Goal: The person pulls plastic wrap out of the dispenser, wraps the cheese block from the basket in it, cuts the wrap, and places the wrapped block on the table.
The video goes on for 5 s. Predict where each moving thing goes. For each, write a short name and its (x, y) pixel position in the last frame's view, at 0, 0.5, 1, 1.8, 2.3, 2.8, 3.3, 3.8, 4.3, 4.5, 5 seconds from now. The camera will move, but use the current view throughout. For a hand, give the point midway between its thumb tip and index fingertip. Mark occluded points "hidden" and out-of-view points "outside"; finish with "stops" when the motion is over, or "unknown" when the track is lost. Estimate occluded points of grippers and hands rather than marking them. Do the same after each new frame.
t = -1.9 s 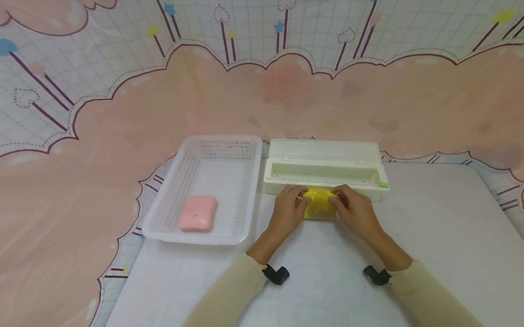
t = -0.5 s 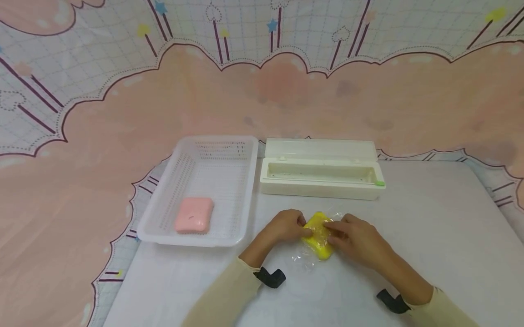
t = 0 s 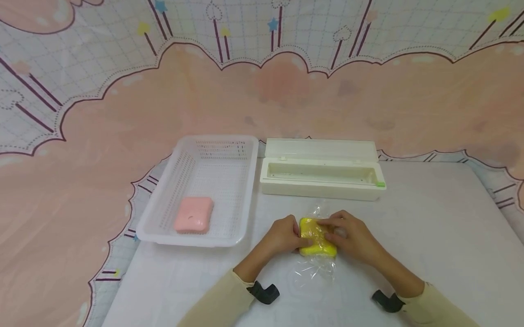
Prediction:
clear plastic wrap sheet: (317, 244) (317, 245) (318, 243) (317, 238) (317, 234) stops
left hand: (299, 239) (299, 241) (295, 248) (305, 257) (308, 249) (305, 238) (306, 244) (302, 244) (303, 246) (303, 246) (302, 238)
right hand: (317, 230) (316, 229) (327, 239) (322, 251) (323, 251) (318, 238) (319, 245) (319, 248) (320, 248) (321, 248) (325, 242)

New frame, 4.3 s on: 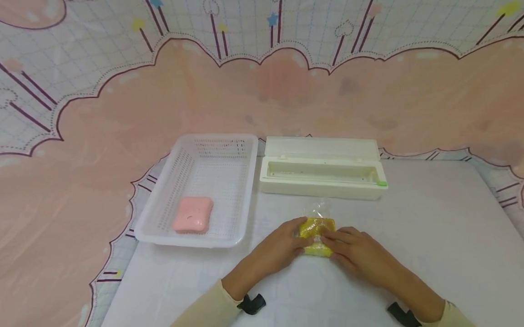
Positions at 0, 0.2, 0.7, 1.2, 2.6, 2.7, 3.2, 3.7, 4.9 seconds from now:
clear plastic wrap sheet: (318, 233) (318, 233) (316, 233) (316, 234) (317, 239) (317, 240) (316, 244) (319, 248) (319, 242)
left hand: (303, 246) (304, 246) (302, 238) (297, 235) (295, 236) (294, 238) (297, 242) (300, 248) (305, 256)
right hand: (321, 248) (322, 248) (326, 242) (328, 240) (331, 239) (330, 239) (329, 240) (327, 248) (316, 257)

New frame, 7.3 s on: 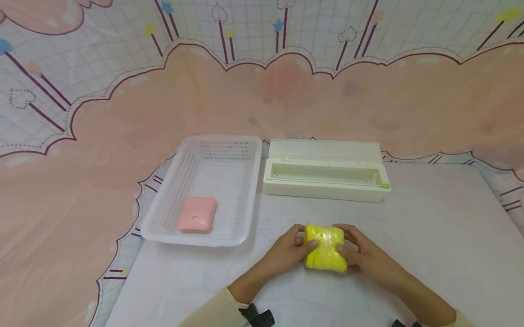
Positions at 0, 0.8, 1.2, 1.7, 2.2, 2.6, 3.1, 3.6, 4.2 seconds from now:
yellow cheese block: (326, 249) (357, 246) (395, 223) (414, 218) (413, 218) (406, 214) stops
clear plastic wrap sheet: (326, 249) (357, 246) (395, 223) (414, 218) (413, 218) (406, 214) stops
left hand: (310, 237) (334, 227) (373, 219) (392, 215) (389, 221) (350, 218) (285, 167) (275, 178) (274, 176)
right hand: (327, 236) (360, 232) (399, 214) (423, 212) (424, 210) (404, 189) (352, 176) (341, 184) (342, 182)

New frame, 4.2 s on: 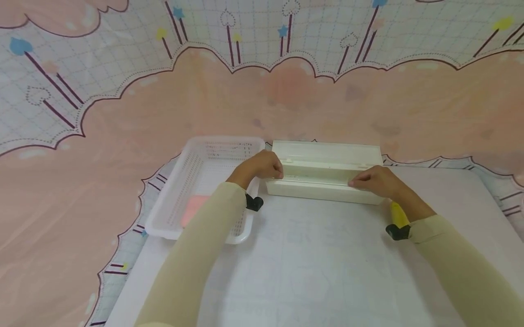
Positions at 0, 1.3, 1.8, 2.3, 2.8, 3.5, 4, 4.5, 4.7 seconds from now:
clear plastic wrap sheet: (318, 181) (320, 169) (323, 171) (327, 173) (325, 170) (330, 171) (331, 169) (330, 170) (333, 167)
left hand: (276, 177) (279, 161) (285, 168) (292, 170) (287, 163) (289, 172) (286, 171) stops
right hand: (343, 184) (346, 165) (349, 162) (351, 162) (351, 164) (358, 162) (365, 156) (368, 156) (371, 150)

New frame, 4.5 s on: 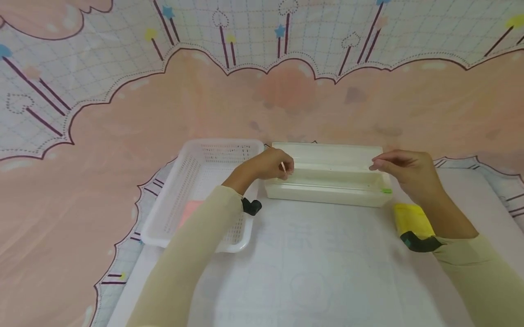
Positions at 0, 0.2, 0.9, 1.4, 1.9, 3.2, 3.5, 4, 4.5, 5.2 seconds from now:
clear plastic wrap sheet: (331, 175) (333, 172) (338, 164) (339, 175) (340, 188) (342, 220) (343, 232) (334, 259) (328, 263) (327, 259)
left hand: (283, 176) (284, 172) (285, 161) (283, 179) (281, 196) (271, 237) (271, 252) (269, 299) (272, 314) (274, 311)
right hand: (370, 161) (373, 155) (383, 158) (396, 167) (406, 186) (440, 232) (453, 243) (399, 272) (376, 323) (357, 308)

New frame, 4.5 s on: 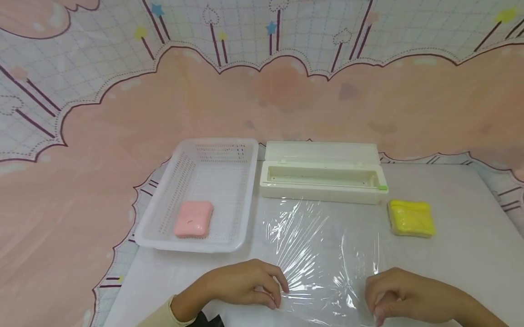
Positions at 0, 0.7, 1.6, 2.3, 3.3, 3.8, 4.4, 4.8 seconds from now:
pink cheese block: (194, 219) (194, 219) (194, 219) (194, 219) (194, 219) (192, 220) (205, 214) (220, 212)
left hand: (271, 308) (273, 305) (283, 275) (277, 275) (202, 193) (198, 205) (202, 194) (212, 190)
right hand: (371, 313) (353, 299) (347, 284) stops

